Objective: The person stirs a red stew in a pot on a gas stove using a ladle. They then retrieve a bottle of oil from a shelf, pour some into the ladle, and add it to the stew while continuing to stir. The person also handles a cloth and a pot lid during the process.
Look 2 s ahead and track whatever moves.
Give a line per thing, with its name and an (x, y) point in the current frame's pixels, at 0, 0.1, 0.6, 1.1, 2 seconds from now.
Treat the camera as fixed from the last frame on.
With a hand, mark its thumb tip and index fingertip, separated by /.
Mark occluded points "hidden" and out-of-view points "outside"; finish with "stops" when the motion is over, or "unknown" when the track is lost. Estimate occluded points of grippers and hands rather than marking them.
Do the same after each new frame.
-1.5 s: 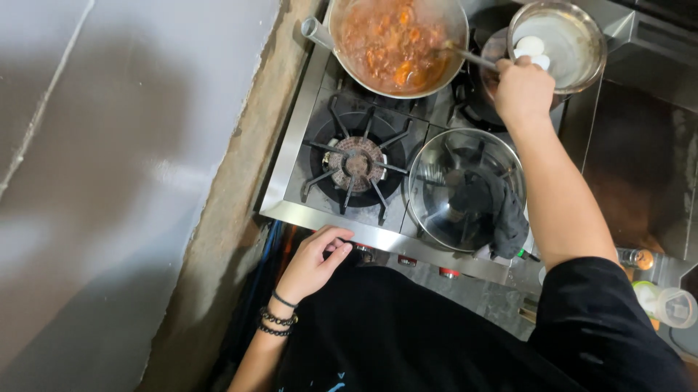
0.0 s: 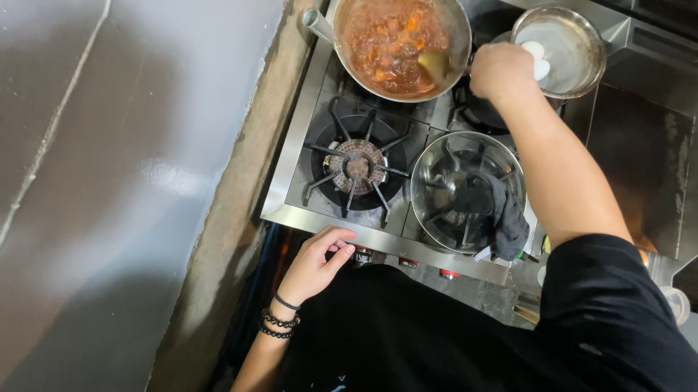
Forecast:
metal ladle: (449, 68) (462, 52) (469, 12) (449, 42) (461, 35)
left hand: (351, 247)/(356, 239) (352, 248)/(356, 240) (352, 250)/(355, 242) (358, 252)/(364, 243) (351, 265)/(356, 257)
right hand: (486, 77)/(487, 70) (493, 71)/(492, 66) (500, 44)/(500, 42) (464, 76)/(459, 79) (486, 68)/(480, 59)

